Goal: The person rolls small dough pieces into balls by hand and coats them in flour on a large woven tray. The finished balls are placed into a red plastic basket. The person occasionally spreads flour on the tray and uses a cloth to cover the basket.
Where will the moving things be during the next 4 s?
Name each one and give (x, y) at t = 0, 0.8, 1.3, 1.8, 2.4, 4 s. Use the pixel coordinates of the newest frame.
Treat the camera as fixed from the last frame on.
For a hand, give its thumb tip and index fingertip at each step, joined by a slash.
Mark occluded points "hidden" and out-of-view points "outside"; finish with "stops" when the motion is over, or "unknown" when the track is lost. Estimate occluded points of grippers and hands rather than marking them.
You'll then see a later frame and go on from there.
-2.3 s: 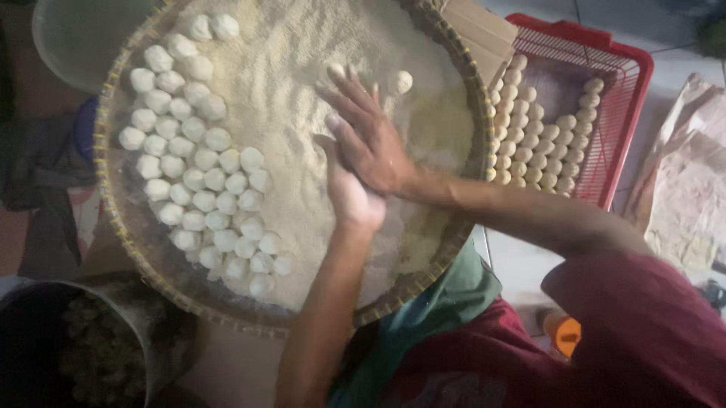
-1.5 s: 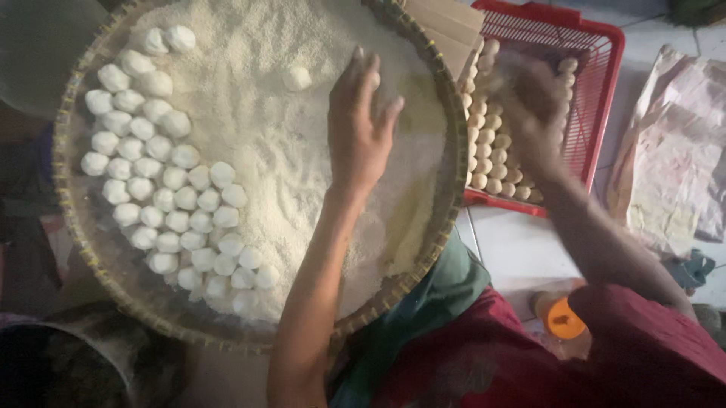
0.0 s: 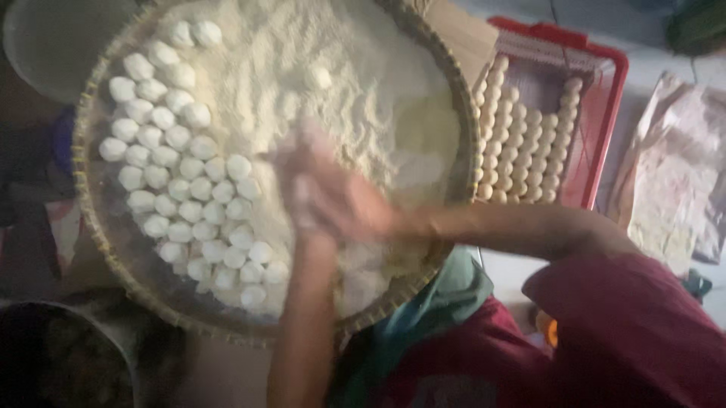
crumb-coated dough ball: hidden hidden (511, 74) (502, 98) hidden hidden
crumb-coated dough ball: (319, 78) (319, 78) (319, 78) (319, 78) (296, 84) hidden
left hand: (294, 152)/(312, 118) (310, 145)/(336, 107) (289, 140)/(292, 114) (280, 143)/(286, 120) (270, 152)/(273, 134) (260, 156)/(272, 134)
right hand: (307, 177)/(290, 135) (316, 190)/(289, 152) (521, 76)/(522, 67) (507, 94)/(498, 85) (304, 99)/(279, 75) (273, 193)/(260, 161)

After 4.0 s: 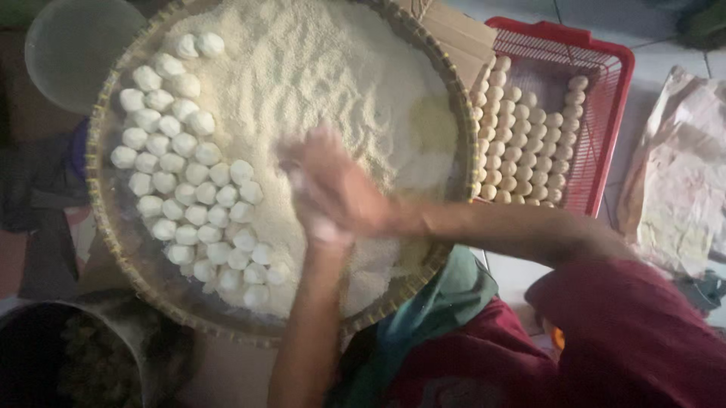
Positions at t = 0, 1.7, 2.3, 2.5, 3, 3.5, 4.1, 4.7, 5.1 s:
white dough ball: hidden hidden hidden (303, 229) (303, 229) (303, 229) (303, 229) (303, 229) (319, 214)
left hand: (284, 154)/(292, 132) (298, 185)/(281, 163) (314, 252)/(256, 237) (305, 261)/(266, 243) (290, 232)/(258, 218) (258, 230)/(244, 221) (244, 234)/(202, 213) (292, 272)/(260, 243) (307, 281)/(274, 256)
right hand: (301, 189)/(286, 158) (379, 149)/(361, 118) (279, 183)/(250, 177) (309, 199)/(278, 191) (276, 168)/(254, 130) (246, 168)/(223, 158) (258, 200)/(244, 175) (319, 228)/(285, 208) (326, 224)/(304, 212)

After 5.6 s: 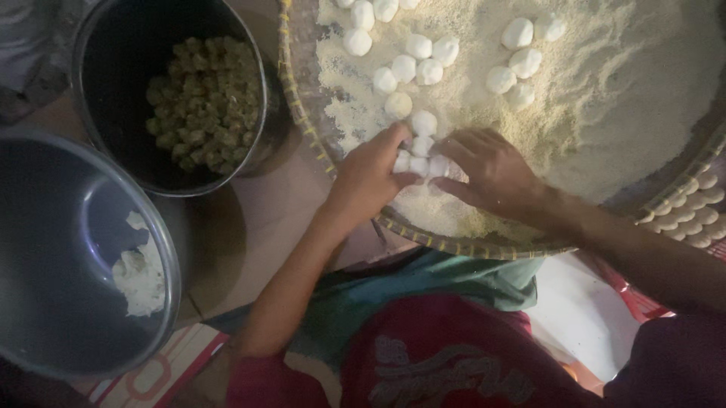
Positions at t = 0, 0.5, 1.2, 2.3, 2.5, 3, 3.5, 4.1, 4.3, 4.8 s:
white dough ball: (517, 33) (517, 33) (517, 33) (517, 33) (517, 33) (517, 33) (517, 33) (517, 33) (517, 33) (536, 37)
white dough ball: (445, 50) (445, 50) (445, 50) (476, 65) hidden hidden hidden hidden hidden hidden
white dough ball: (429, 71) (429, 71) (429, 71) (450, 66) hidden hidden hidden hidden hidden hidden
left hand: (421, 179)/(409, 145) (408, 131)/(408, 123) (403, 126)/(400, 111) (432, 79)/(425, 64) (409, 79)/(418, 56) (438, 123)/(425, 95) (443, 90)/(435, 69) (438, 89)/(447, 48) (413, 104)/(421, 61) (388, 163)/(382, 122)
right hand: (434, 185)/(433, 152) (522, 148)/(515, 147) (493, 148)/(480, 150) (465, 87)/(466, 33) (464, 64)/(456, 38) (444, 129)/(432, 75) (472, 82)/(470, 66) (570, 60)/(571, 34) (543, 58)/(518, 57) (534, 49)/(535, 28)

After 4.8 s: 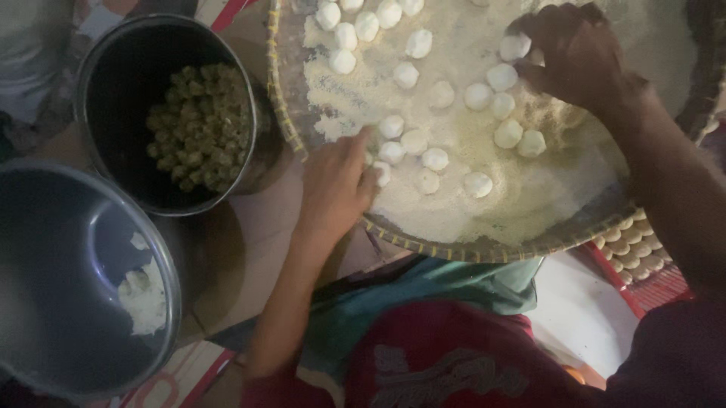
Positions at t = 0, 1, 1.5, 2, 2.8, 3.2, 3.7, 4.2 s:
left hand: (379, 174)/(370, 135) (430, 200)/(434, 170) (480, 135)/(474, 57) (494, 178)/(499, 108) (527, 167)/(518, 92) (430, 146)/(442, 127) (463, 218)/(480, 155) (428, 67)/(418, 16)
right hand: (514, 58)/(514, 38) (415, 198)/(405, 159) (510, 73)/(520, 12) (518, 3)/outside (540, 65)/outside (511, 134)/(517, 107) (504, 137)/(513, 87) (429, 183)/(419, 123)

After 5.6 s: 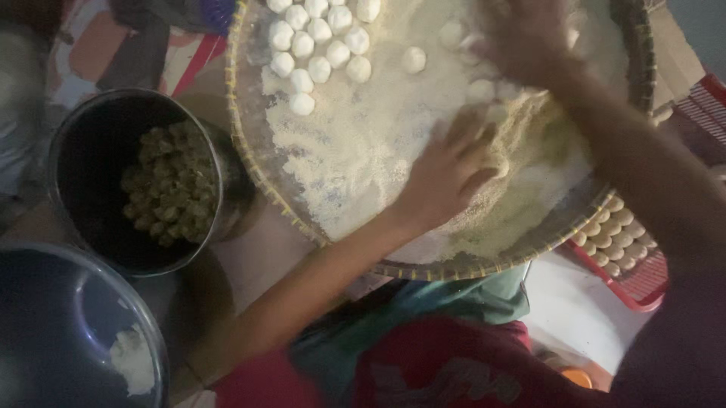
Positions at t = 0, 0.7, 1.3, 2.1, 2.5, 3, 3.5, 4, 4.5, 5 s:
left hand: (489, 152)/(493, 103) (512, 81)/(477, 24) (429, 73)/(406, 26) (433, 142)/(425, 103) (409, 147)/(399, 110) (365, 146)/(361, 118) (363, 144)/(359, 119) (362, 139)/(357, 115) (313, 102)/(293, 73) (339, 102)/(312, 70)
right hand: (447, 61)/(446, 2) (486, 102)/(479, 42) (424, 115)/(414, 74) (428, 190)/(408, 147) (507, 84)/(517, 18) (541, 76)/(550, 63) (545, 58)/(567, 37) (486, 99)/(504, 37) (389, 43)/(393, 3) (358, 63)/(349, 29)

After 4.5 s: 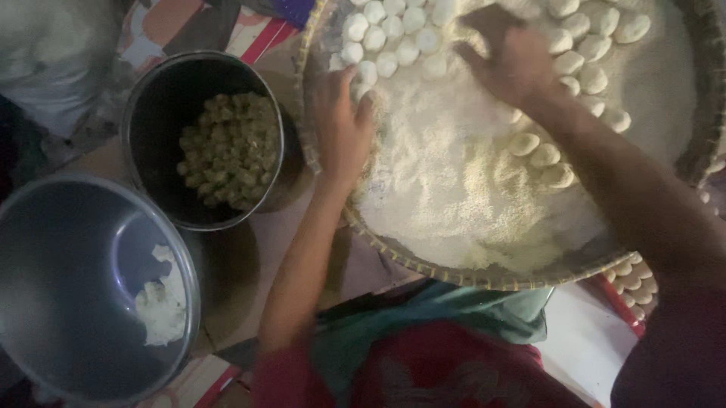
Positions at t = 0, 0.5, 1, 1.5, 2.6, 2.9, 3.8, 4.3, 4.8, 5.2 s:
left hand: (373, 97)/(361, 67) (395, 102)/(375, 67) (401, 90)/(385, 80) (386, 82)/(363, 47) (384, 64)/(360, 7) (386, 82)/(368, 51) (362, 79)/(354, 59) (361, 78)/(350, 48) (438, 131)/(413, 78) (384, 155)/(388, 133)
right hand: (455, 53)/(465, 15) (420, 67)/(419, 34) (420, 62)/(424, 57) (447, 56)/(460, 28) (398, 45)/(405, 18) (399, 68)/(401, 36) (382, 57)/(370, 32) (361, 168)/(354, 128) (452, 232)/(427, 186) (491, 256)/(468, 247)

